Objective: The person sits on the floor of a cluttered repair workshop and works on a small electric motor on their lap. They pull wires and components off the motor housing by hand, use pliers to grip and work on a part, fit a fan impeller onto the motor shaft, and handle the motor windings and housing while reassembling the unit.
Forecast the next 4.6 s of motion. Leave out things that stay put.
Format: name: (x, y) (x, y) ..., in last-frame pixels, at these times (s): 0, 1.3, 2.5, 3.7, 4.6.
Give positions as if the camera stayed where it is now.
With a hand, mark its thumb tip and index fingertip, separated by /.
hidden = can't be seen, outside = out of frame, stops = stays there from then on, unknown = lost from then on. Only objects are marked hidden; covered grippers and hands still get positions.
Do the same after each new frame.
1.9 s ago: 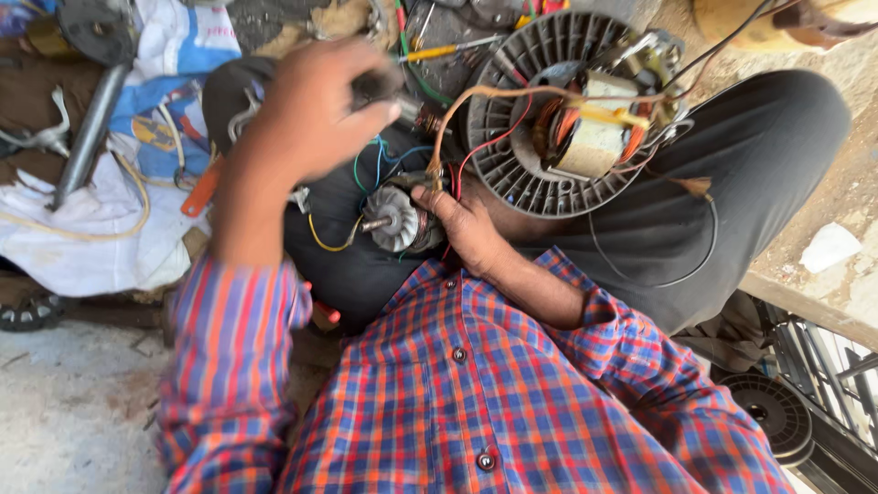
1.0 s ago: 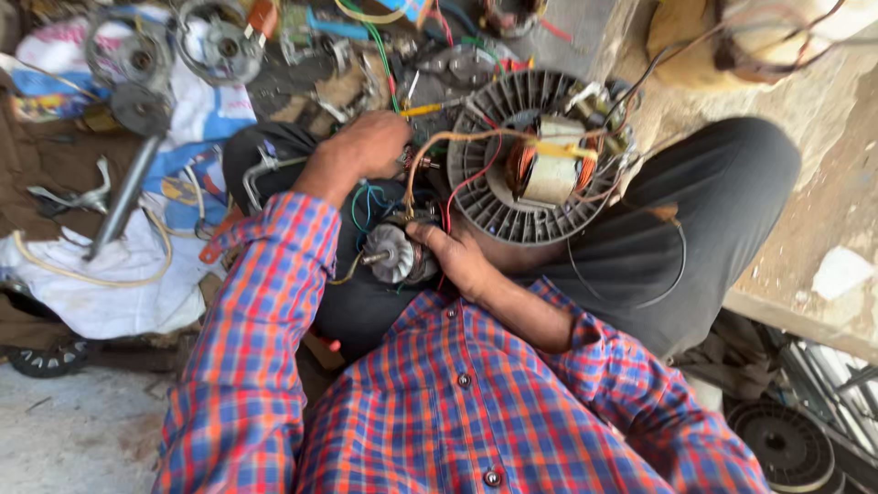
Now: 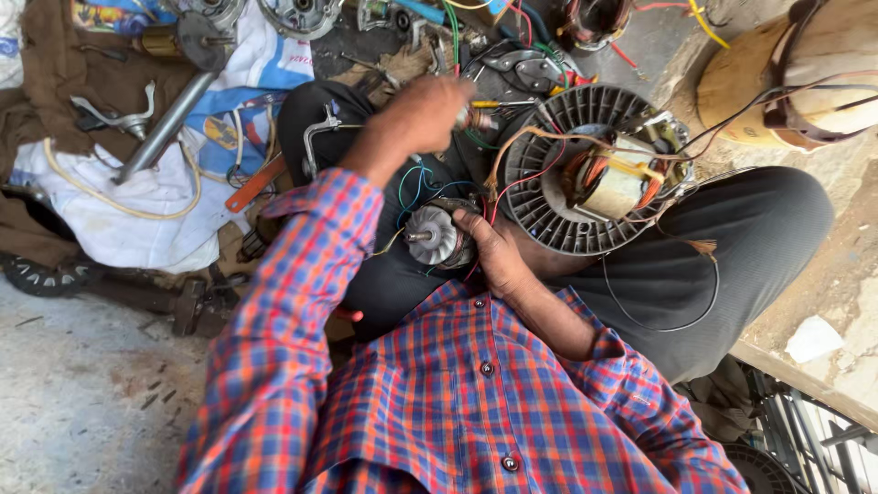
steel armature with copper commutator: (466, 118) (446, 149) (445, 59) (480, 94) (458, 142)
left hand: (437, 125)/(458, 95) (437, 139)/(450, 111) (401, 45)/(449, 41) (455, 105)/(477, 49) (434, 151)/(450, 125)

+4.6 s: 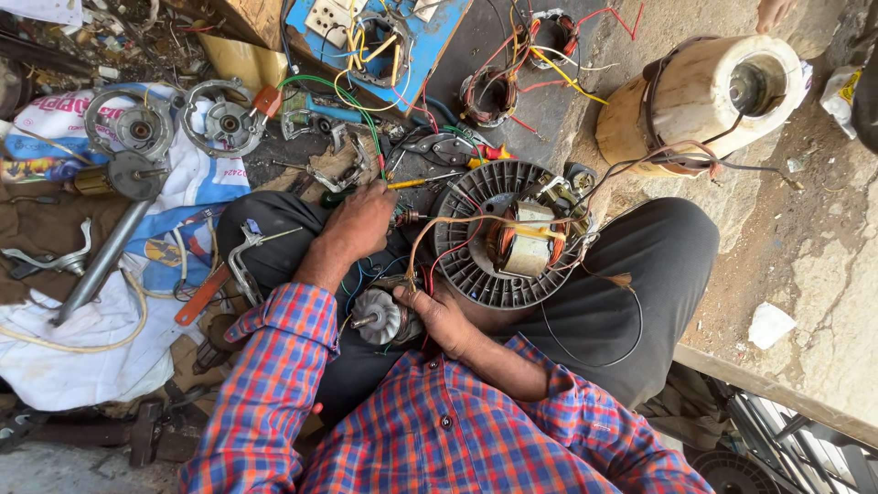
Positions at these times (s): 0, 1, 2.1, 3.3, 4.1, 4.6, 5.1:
steel armature with copper commutator: (398, 215) (364, 184) hidden (421, 214) stops
small motor with red wires: (392, 312) (393, 310) (425, 293) (418, 302) stops
gray plastic fan impeller: (375, 317) (375, 317) (417, 293) (405, 299) stops
left hand: (377, 227)/(388, 201) (376, 206)/(376, 166) (417, 196)/(419, 194) (404, 206)/(406, 201) stops
right hand: (401, 290)/(396, 281) (410, 296)/(406, 299) (437, 266)/(418, 269) (429, 275)/(415, 279) stops

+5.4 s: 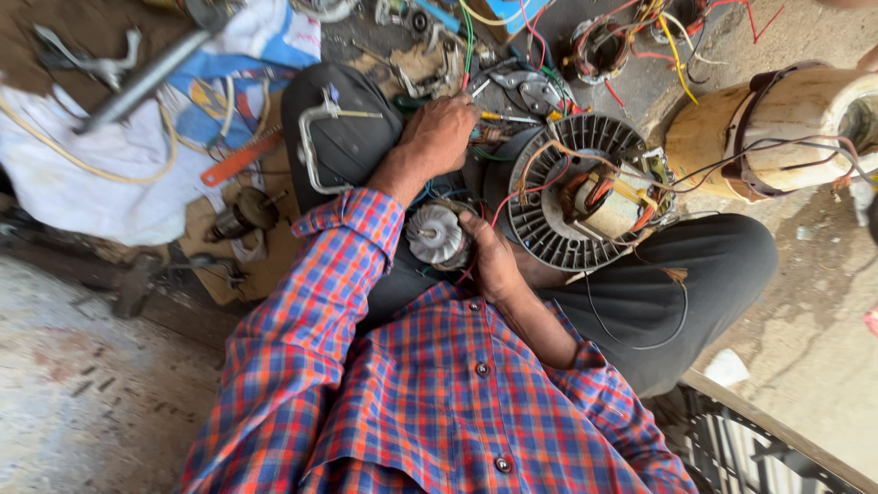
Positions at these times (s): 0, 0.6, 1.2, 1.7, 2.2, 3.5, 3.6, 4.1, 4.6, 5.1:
steel armature with copper commutator: (474, 152) (468, 147) (459, 142) stops
small motor with red wires: (446, 237) (459, 228) (447, 237) (435, 223) (446, 227) (512, 200) (514, 195) (524, 199) (524, 193) (514, 190)
gray plastic fan impeller: (434, 233) (454, 223) (430, 249) (375, 223) (382, 222) (437, 230) (447, 236) (463, 235) (467, 225) (457, 226)
left hand: (461, 137)/(471, 117) (480, 130)/(478, 131) (433, 298)/(446, 193) (402, 278)/(400, 178) (402, 283)/(401, 183) (473, 279)/(445, 185) (482, 285)/(453, 189) (485, 289)/(446, 180) (490, 282)/(448, 172) (479, 267)/(450, 176)
right hand: (469, 216)/(445, 214) (483, 204)/(455, 204) (465, 227)/(458, 203) (496, 261)/(498, 193) (515, 268)/(513, 204) (562, 267)/(548, 137) (535, 251)/(532, 155) (540, 229)/(541, 165) (537, 218)/(547, 163) (538, 204)/(519, 166)

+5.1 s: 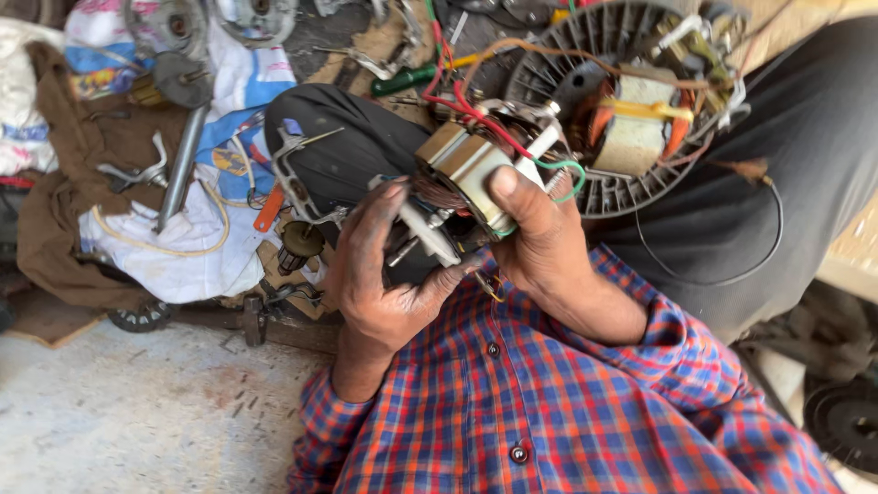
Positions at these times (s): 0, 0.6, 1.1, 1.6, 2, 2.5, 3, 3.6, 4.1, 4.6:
small motor with red wires: (480, 170) (485, 173) (488, 199) (483, 206) (506, 204) (498, 207) (500, 204) (530, 203) (507, 235) (481, 247)
gray plastic fan impeller: (427, 233) (431, 251) (298, 246) hidden hidden hidden hidden hidden hidden hidden
yellow rotor with round end plate: (170, 82) (170, 82) (170, 82) (170, 82) (170, 82) (170, 82) (170, 82) (165, 88) (161, 92) (165, 124)
U-shaped metal bracket with bolt: (288, 176) (288, 176) (288, 176) (314, 172) (404, 102) (404, 102) (404, 102) hidden hidden hidden
left hand: (475, 260)/(390, 193) (471, 281)/(396, 205) (323, 265)/(288, 220) (331, 232)/(313, 214) (450, 258)/(456, 243) (443, 254)/(444, 242) (464, 270)/(434, 210) (391, 264)/(357, 203) (241, 61)/(163, 45) (138, 182)/(159, 152)
right hand: (503, 182)/(490, 130) (529, 158)/(488, 140) (560, 156)/(479, 146) (516, 250)/(496, 171) (510, 282)/(556, 112) (501, 278)/(547, 123) (496, 287)/(550, 120) (530, 252)/(562, 153) (516, 272)/(523, 173) (480, 264)/(480, 194)

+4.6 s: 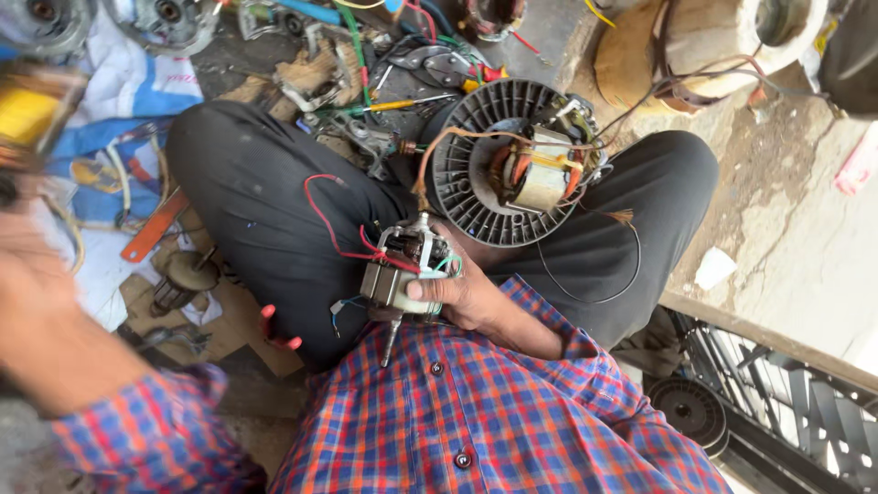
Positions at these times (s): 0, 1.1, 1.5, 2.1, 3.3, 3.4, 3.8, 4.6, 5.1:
yellow rotor with round end plate: (27, 117) (476, 164) (480, 158) (482, 160) (488, 164) (488, 163) (491, 160) hidden hidden
copper-wound stator with yellow strap: (540, 169) (540, 169) (540, 169) (540, 169) (540, 169) (540, 169) (540, 169) (532, 166) (573, 77)
left hand: outside (423, 134)/(445, 130) (424, 126)/(450, 125) (425, 131)/(448, 140) (447, 135)/(440, 148) (455, 140)/(446, 159) (460, 148)/(444, 176) (503, 210)/(543, 114) (539, 125)/(584, 6)
right hand: (412, 291)/(404, 227) (419, 270)/(405, 247) (418, 269)/(405, 250) (422, 267)/(407, 251) (419, 267)/(406, 252) (419, 267)/(405, 254) (416, 264)/(401, 248) (414, 266)/(396, 253) (407, 266)/(390, 252)

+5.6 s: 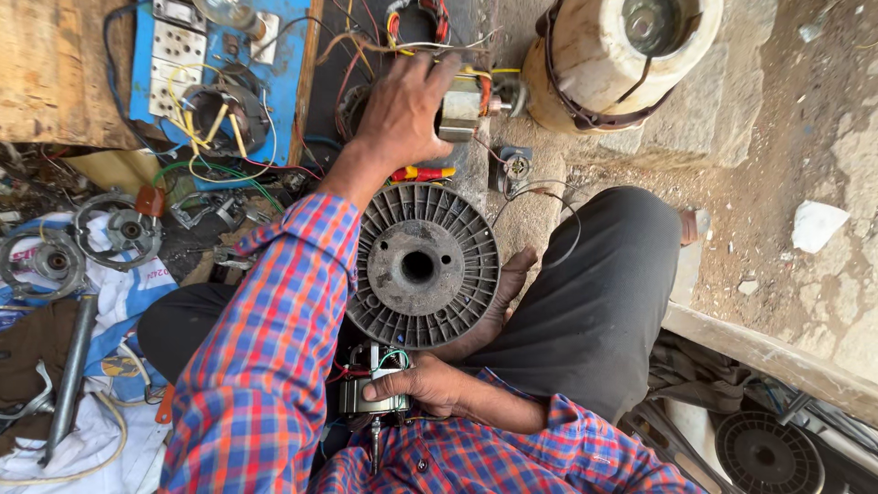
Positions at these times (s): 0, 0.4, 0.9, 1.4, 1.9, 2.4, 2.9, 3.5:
small motor with red wires: (373, 388) (374, 390) (374, 391) (389, 377) (327, 389) (351, 385) (393, 361) (421, 335)
copper-wound stator with yellow strap: (460, 106) (446, 105) (434, 91) (415, 103) (386, 124) (386, 124) hidden hidden
left hand: (447, 147)/(455, 52) (431, 137)/(453, 60) (415, 104)/(445, 39) (387, 251)/(374, 201) outside/(192, 439) (366, 444)/(261, 386) (385, 428)/(332, 353) (399, 413)/(368, 385)
right hand: (372, 393)/(363, 373) (372, 397)/(360, 378) (375, 397)/(365, 378) (392, 379)/(386, 366) (339, 439)/(335, 318) (405, 430)/(409, 283) (455, 353)/(398, 325) (501, 293)/(426, 285)

